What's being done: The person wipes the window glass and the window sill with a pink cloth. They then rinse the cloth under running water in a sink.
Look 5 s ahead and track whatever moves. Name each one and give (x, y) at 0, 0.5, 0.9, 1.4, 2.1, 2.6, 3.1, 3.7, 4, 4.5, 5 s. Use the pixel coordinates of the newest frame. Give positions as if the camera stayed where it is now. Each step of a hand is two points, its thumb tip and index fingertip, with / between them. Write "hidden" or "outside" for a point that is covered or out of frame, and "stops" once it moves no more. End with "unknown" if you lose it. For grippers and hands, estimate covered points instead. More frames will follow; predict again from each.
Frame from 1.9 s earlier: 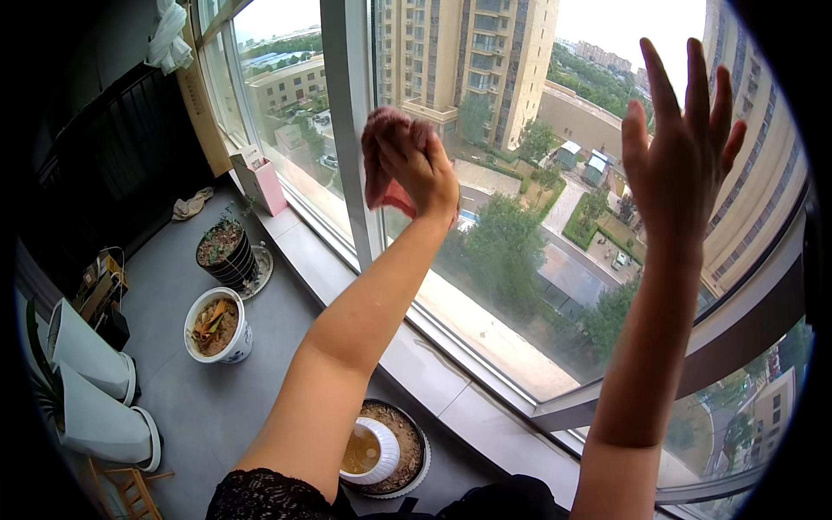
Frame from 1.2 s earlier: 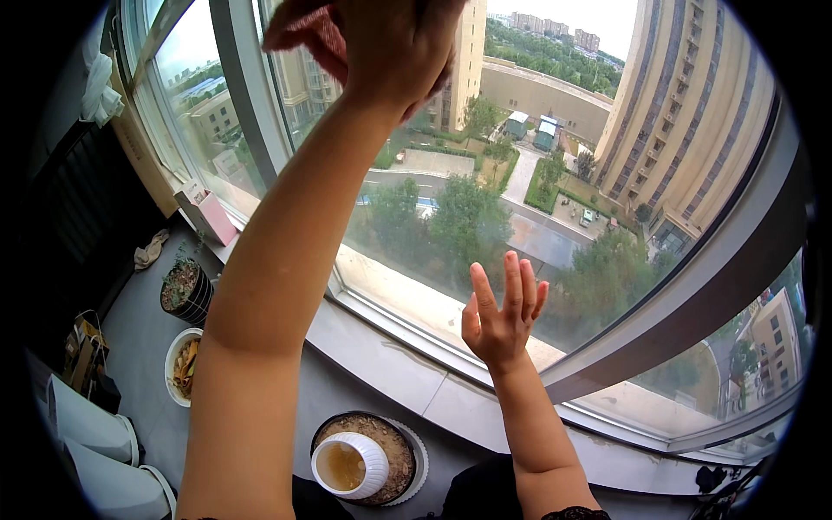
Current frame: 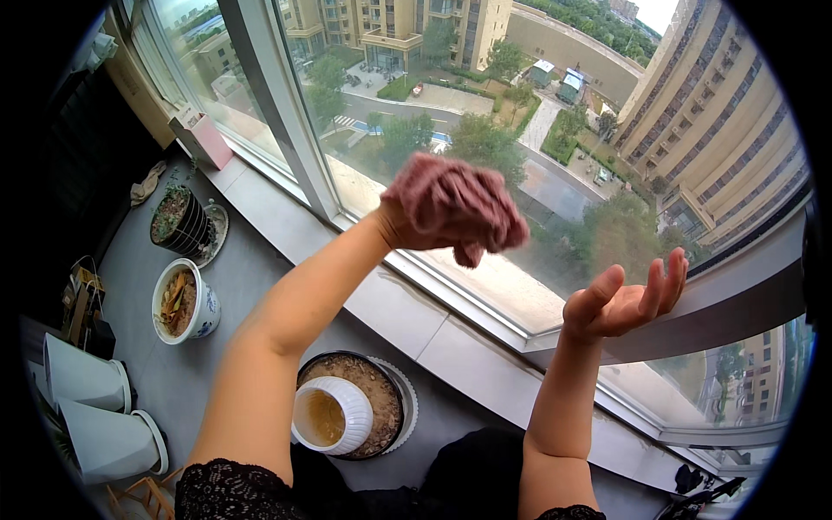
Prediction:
pink cloth: (455, 204) (408, 208) (312, 79) (334, 180) (289, 130) (274, 13) (534, 52) (401, 4) hidden hidden outside
left hand: (483, 233)/(496, 193) (454, 236)/(428, 195) (353, 67)/(321, 32) (331, 164)/(312, 163) (311, 140)/(299, 129) outside (546, 132)/(583, 100) (432, 73)/(434, 3) unknown
right hand: (625, 272)/(660, 257) (597, 249)/(628, 236) (596, 248)/(623, 237) (591, 245)/(617, 233) (591, 243)/(610, 229) (584, 245)/(597, 227) (593, 248)/(605, 231) (584, 248)/(598, 230) (581, 247)/(589, 231) (580, 249)/(591, 233) (588, 254)/(604, 237)

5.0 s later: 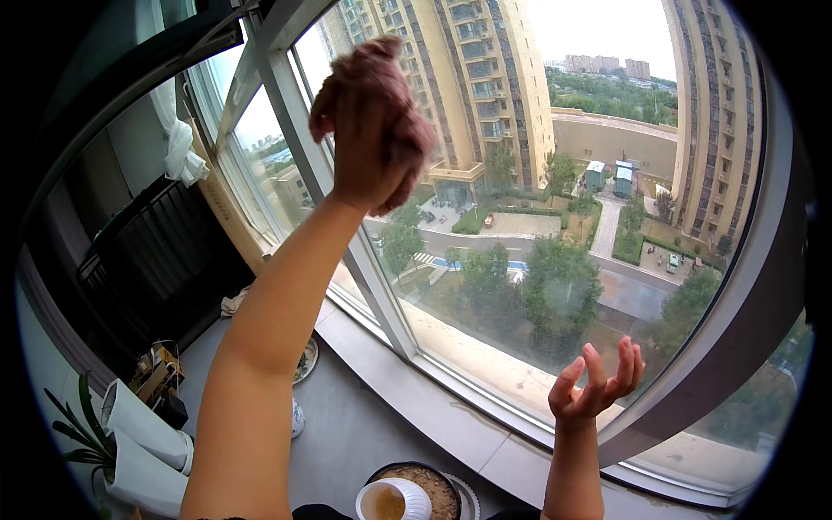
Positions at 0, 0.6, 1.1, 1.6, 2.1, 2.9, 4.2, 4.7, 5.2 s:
pink cloth: (377, 110) (587, 25) (655, 293) (548, 223) (579, 299) outside (539, 197) (555, 266) (510, 380)
right hand: (586, 365)/(591, 349) (572, 369)/(578, 356) (639, 423)/(670, 419) (577, 397)/(655, 343) (564, 333)/(566, 314) (653, 36)/outside (515, 241)/(472, 202) (527, 297)/(512, 254) (502, 401)/(484, 390)

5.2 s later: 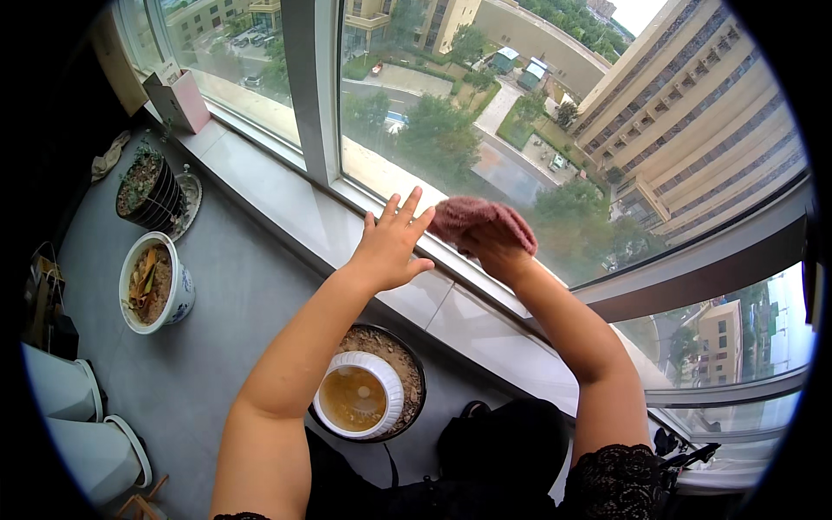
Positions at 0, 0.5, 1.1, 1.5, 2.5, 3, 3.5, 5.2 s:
pink cloth: (481, 222) (431, 222) (342, 114) (344, 195) (348, 204) (441, 267) (497, 311) (472, 299)
left hand: (428, 265)/(430, 211) (394, 263)/(390, 218) (361, 256)/(352, 223) (346, 264)/(343, 239) (345, 286)/(343, 260) (351, 286)/(349, 253) (394, 291)/(409, 257) (359, 301)/(363, 263)
right hand: (468, 245)/(449, 230) (416, 239)/(405, 217) (334, 125)/(319, 105) (333, 213)/(329, 198) (336, 218)/(338, 201) (436, 283)/(435, 267) (490, 328)/(494, 312) (479, 316)/(471, 297)

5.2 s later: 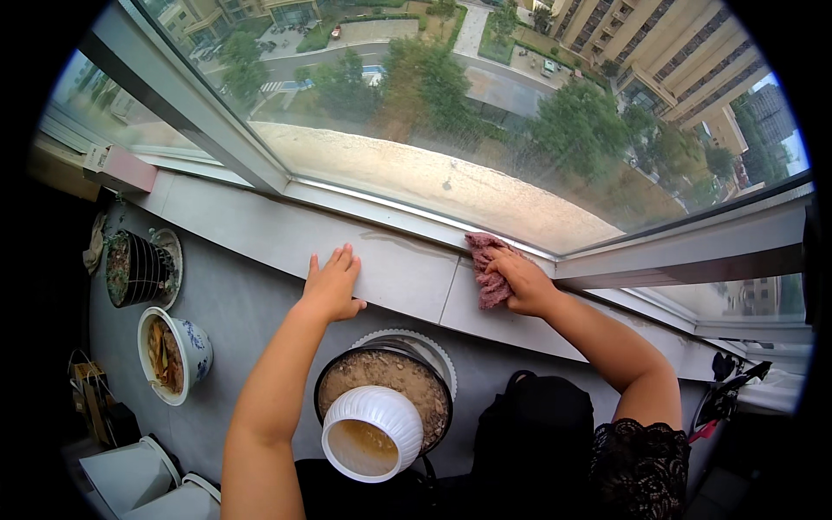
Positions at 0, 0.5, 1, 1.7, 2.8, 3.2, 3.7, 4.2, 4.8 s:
pink cloth: (489, 268) (376, 232) (365, 228) (507, 272) (768, 198) (564, 279) (756, 242) (622, 279) (553, 277)
left hand: (360, 305)/(353, 259) (367, 305)/(354, 256) (366, 309)/(357, 264) (360, 303)/(351, 258) (502, 316)/(519, 255) (470, 336)/(477, 282) (479, 326)/(489, 276) (453, 333)/(463, 285) (433, 333)/(436, 286)
right hand: (502, 286)/(487, 268) (405, 249)/(382, 226) (387, 245)/(367, 224) (515, 290)/(509, 274) (747, 227)/(762, 211) (539, 281)/(543, 273) (711, 257)/(737, 244) (597, 287)/(613, 262) (532, 290)/(531, 280)

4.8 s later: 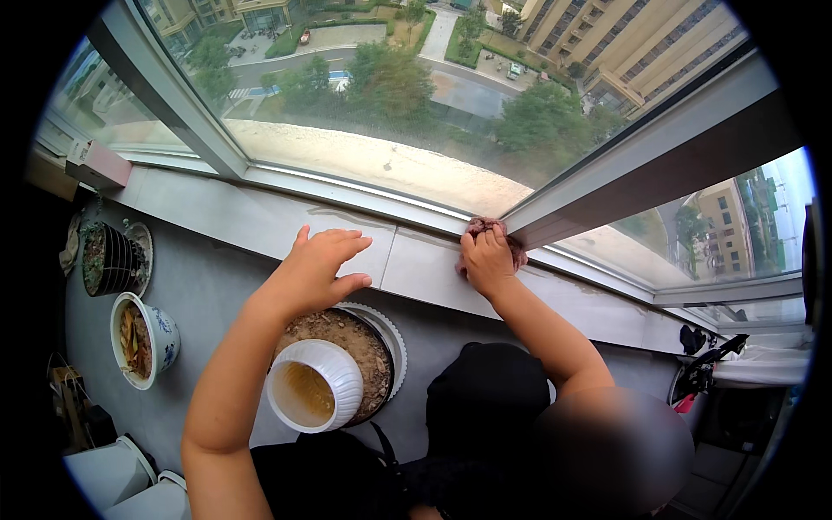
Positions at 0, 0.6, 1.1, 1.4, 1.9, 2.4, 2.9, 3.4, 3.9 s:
pink cloth: (489, 243) (393, 240) (335, 245) (263, 206) (245, 219) (305, 246) (404, 268) (389, 257) (377, 255)
left hand: (365, 283)/(367, 242) (323, 263)/(321, 234) (288, 277)/(279, 255) (287, 284)/(283, 258) (287, 285)/(285, 257) (265, 266)/(265, 259) (297, 257)/(291, 240) (268, 213)/(248, 203) (261, 217)/(251, 206)
right hand: (469, 256)/(468, 247) (400, 262)/(380, 250) (351, 261)/(326, 251) (271, 222)/(251, 210) (257, 236)/(239, 223) (322, 269)/(289, 249) (419, 293)/(396, 260) (407, 285)/(386, 253) (394, 281)/(373, 251)

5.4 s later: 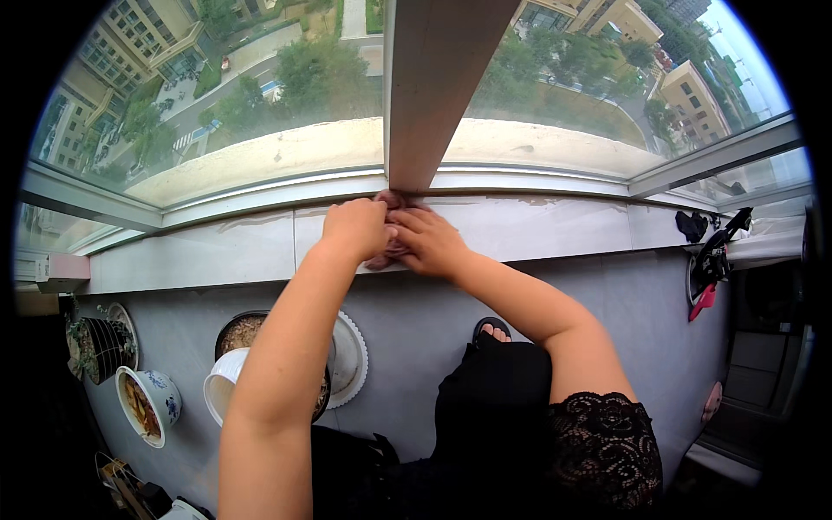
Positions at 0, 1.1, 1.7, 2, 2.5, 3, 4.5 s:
pink cloth: (389, 229) (445, 241) (355, 244) (507, 233) (351, 248) (569, 231) (635, 251)
left hand: (387, 235)/(377, 208) (416, 282)/(392, 250) (389, 287)/(351, 264) (371, 271)/(338, 251) (322, 242)/(294, 234) (399, 247)/(383, 220) (491, 252)/(488, 223)
right hand: (406, 252)/(394, 228) (453, 268)/(442, 247) (376, 276)/(350, 268) (511, 259)/(492, 242) (338, 275)/(321, 258) (562, 255)/(563, 234) (645, 241)/(644, 239)

